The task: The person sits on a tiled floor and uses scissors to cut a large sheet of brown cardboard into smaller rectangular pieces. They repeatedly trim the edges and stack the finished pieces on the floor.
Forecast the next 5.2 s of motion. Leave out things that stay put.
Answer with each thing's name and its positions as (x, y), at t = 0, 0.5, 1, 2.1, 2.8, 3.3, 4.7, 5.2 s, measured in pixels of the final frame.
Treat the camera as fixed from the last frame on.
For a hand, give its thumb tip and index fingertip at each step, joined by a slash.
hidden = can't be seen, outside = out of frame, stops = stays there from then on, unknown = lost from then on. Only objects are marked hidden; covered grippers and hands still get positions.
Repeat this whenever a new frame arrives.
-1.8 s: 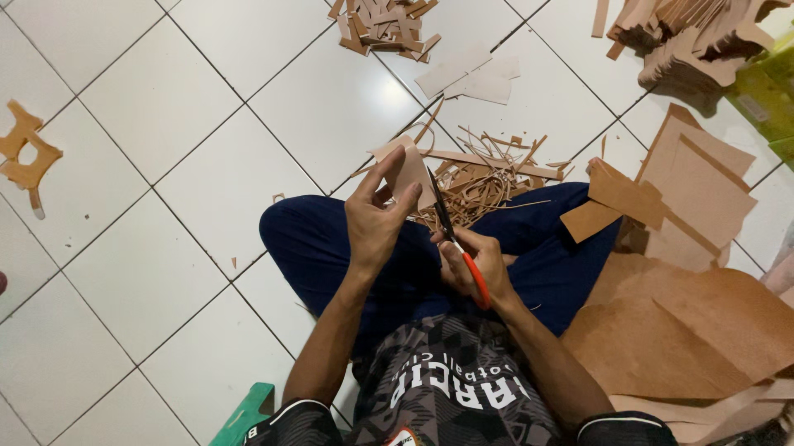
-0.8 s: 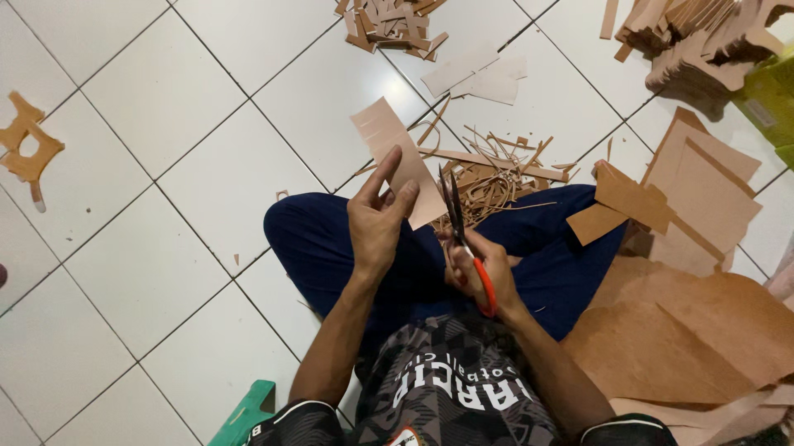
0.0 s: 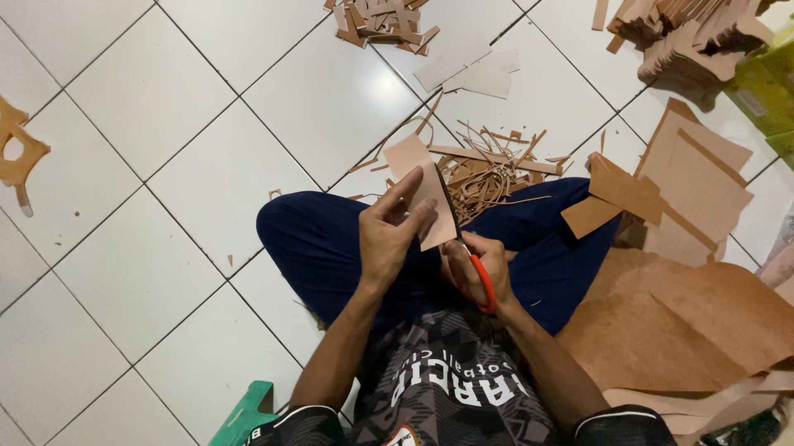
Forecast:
orange-handled scissors: (463, 244) (470, 244) (483, 228) (498, 201) (465, 241) (471, 246) (455, 254) (459, 244)
tan rectangular cardboard strip: (421, 192) (431, 204) (425, 202) (448, 243) (435, 207) (442, 210) (412, 163) (435, 177)
left hand: (430, 204)/(417, 169) (438, 218)/(431, 181) (434, 216)/(426, 183) (447, 235)/(450, 218) (437, 211)/(433, 189) (445, 219)/(443, 197) (398, 167)/(384, 146) (407, 190)/(403, 169)
right hand: (449, 243)/(443, 257) (464, 247)/(447, 238) (476, 230)/(460, 235) (469, 210)/(479, 202) (455, 244)/(451, 249) (465, 245)/(459, 261) (451, 259)/(442, 259) (457, 241)/(439, 244)

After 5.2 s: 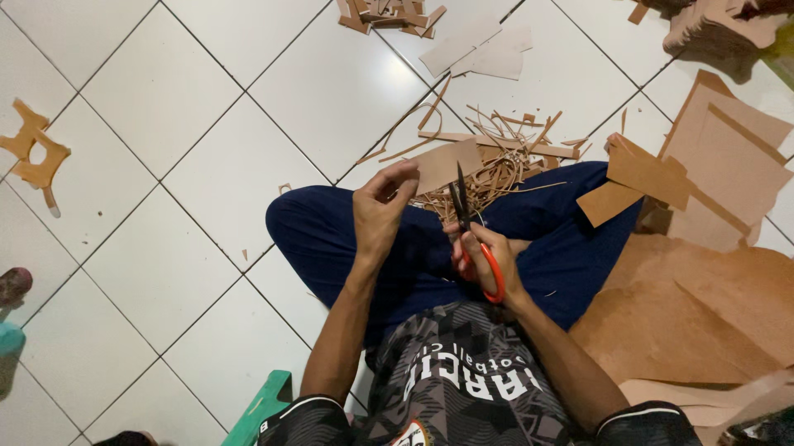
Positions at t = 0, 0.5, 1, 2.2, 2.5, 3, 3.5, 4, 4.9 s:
orange-handled scissors: (470, 234) (481, 231) (468, 234) (460, 229) (461, 228) (464, 228) (494, 200) (490, 186) (372, 199)
tan rectangular cardboard strip: (443, 166) (430, 179) (426, 185) (394, 179) (401, 177) (403, 178) (414, 189) (427, 203) (329, 225)
left hand: (415, 181)/(409, 159) (389, 194)/(375, 164) (415, 210)/(416, 177) (426, 180)/(393, 151) (426, 179)/(394, 151) (431, 181)/(401, 151) (449, 194)/(420, 162) (429, 205)/(414, 179) (331, 213)/(319, 197)
right hand: (468, 232)/(450, 234) (472, 232)/(460, 231) (473, 235)/(448, 244) (448, 231)/(440, 224) (450, 230)/(440, 227) (452, 228)/(445, 231) (470, 204)/(470, 202) (461, 197)/(467, 186) (366, 203)/(367, 218)

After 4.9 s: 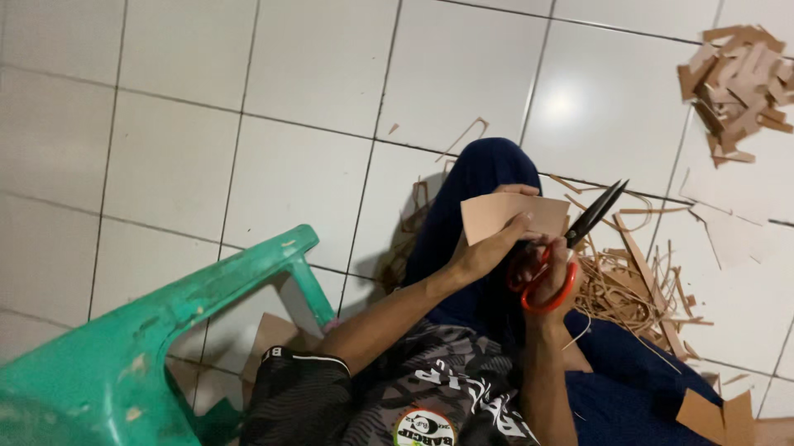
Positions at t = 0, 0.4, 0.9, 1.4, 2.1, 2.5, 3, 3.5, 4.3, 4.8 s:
orange-handled scissors: (567, 243) (589, 270) (590, 290) (588, 298) (645, 322) (594, 342) (579, 330) (593, 333) (504, 272) (486, 271)
tan rectangular cardboard strip: (514, 217) (541, 248) (548, 274) (529, 279) (606, 284) (562, 254) (581, 250) (597, 258) (449, 227) (428, 228)
left hand: (529, 214)/(536, 191) (551, 252)/(561, 229) (554, 284)/(561, 258) (557, 288)/(563, 264) (623, 302)/(639, 278) (595, 273)/(605, 246) (621, 273)/(630, 242) (639, 288)/(649, 254) (485, 226)/(479, 198) (460, 226)/(452, 200)
right hand: (560, 240)/(539, 245) (576, 265)/(562, 276) (579, 286)/(567, 300) (577, 298)/(568, 309) (638, 313)/(622, 318) (578, 327)/(573, 325) (575, 325)/(562, 313) (586, 326)/(576, 312) (490, 272)/(478, 266) (475, 273)/(462, 270)

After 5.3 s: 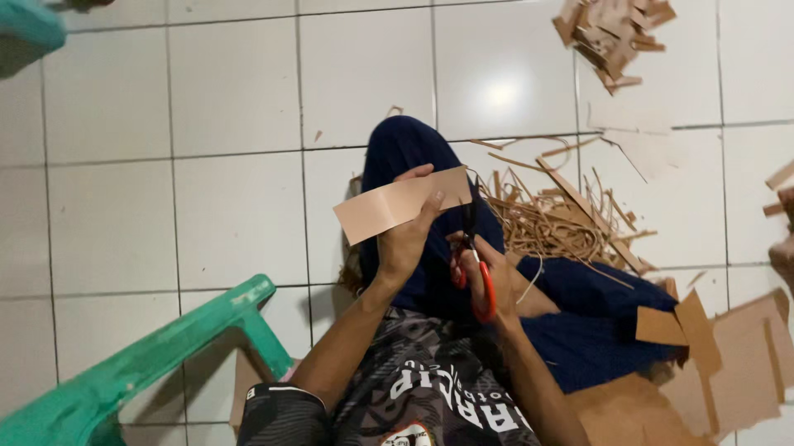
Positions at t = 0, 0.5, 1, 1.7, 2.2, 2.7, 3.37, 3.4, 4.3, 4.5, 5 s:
orange-handled scissors: (471, 250) (506, 274) (543, 286) (548, 285) (543, 277) (554, 274) (564, 273) (564, 273) (550, 263) (554, 261) (564, 264)
tan rectangular cardboard strip: (403, 204) (474, 206) (526, 212) (541, 210) (524, 174) (540, 195) (550, 198) (550, 197) (543, 177) (552, 184) (559, 189)
left hand: (440, 193)/(431, 170) (513, 211)/(510, 183) (565, 227)/(566, 197) (581, 229)/(584, 199) (560, 191)/(557, 165) (567, 214)/(565, 190) (581, 216)/(578, 200) (581, 216)/(578, 199) (562, 187)/(560, 165) (569, 194)/(568, 169) (578, 200)/(577, 174)
right hand: (463, 248)/(451, 242) (494, 272)/(488, 262) (532, 282)/(526, 268) (539, 278)/(528, 284) (531, 267)/(527, 266) (548, 268)/(539, 256) (558, 265)/(542, 261) (557, 265)/(540, 262) (539, 255)/(531, 255) (547, 253)/(538, 243) (560, 256)/(543, 249)

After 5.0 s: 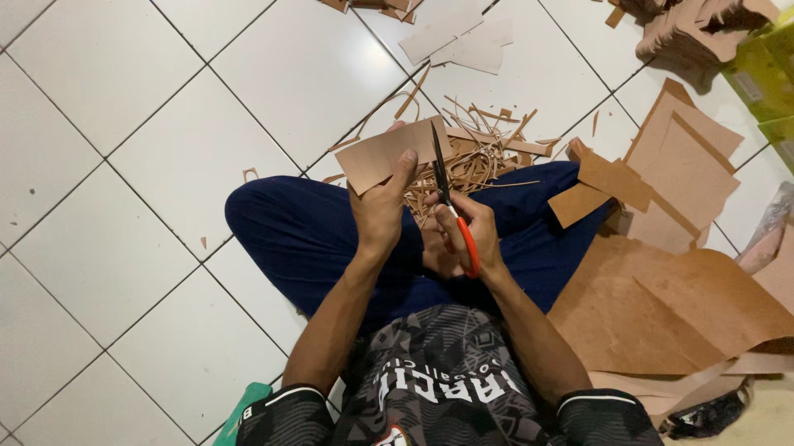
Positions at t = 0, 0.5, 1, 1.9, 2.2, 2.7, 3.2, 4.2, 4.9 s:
orange-handled scissors: (450, 207) (452, 203) (441, 206) (446, 205) (449, 202) (520, 181) (508, 181) (512, 175) (460, 197)
tan rectangular cardboard strip: (392, 154) (381, 151) (385, 148) (391, 151) (382, 155) (475, 187) (463, 187) (468, 175) (395, 134)
bunch of small cardboard pieces: hidden hidden hidden hidden hidden (381, 156) (394, 141) (311, 52) (311, 52)
left hand: (410, 153)/(399, 128) (401, 148)/(393, 124) (406, 147)/(393, 122) (414, 150)/(403, 125) (413, 159)/(405, 137) (392, 151)/(382, 140) (400, 135)/(385, 125) (405, 123)/(401, 122) (401, 142)/(368, 104)
right hand: (438, 206)/(429, 204) (438, 203)/(438, 219) (426, 207)/(421, 202) (429, 204)/(428, 214) (433, 203)/(436, 213) (495, 191)/(496, 183) (484, 188)/(485, 178) (488, 179)/(489, 169) (447, 197)/(442, 190)

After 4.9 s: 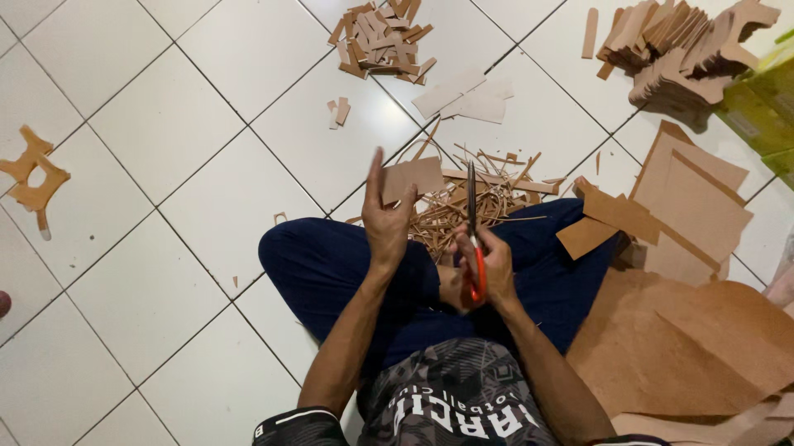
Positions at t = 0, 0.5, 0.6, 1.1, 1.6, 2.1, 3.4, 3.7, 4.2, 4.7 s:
orange-handled scissors: (473, 235) (458, 235) (455, 240) (458, 240) (462, 241) (456, 241) stops
left hand: (416, 187)/(386, 155) (415, 190)/(403, 168) (419, 193)/(407, 170) (431, 202)/(420, 178) (433, 202)/(424, 179) (412, 189)/(404, 171) (420, 191)/(417, 170) (405, 183)/(401, 170) (423, 198)/(416, 178) (426, 199)/(418, 178)
right hand: (460, 236)/(456, 229) (449, 237)/(437, 225) (445, 240)/(434, 227) (447, 242)/(436, 233) (450, 239)/(446, 253) (444, 242)/(436, 235) (446, 239)/(447, 259) (442, 244)/(436, 240) (437, 243)/(430, 236) (442, 242)/(437, 252)

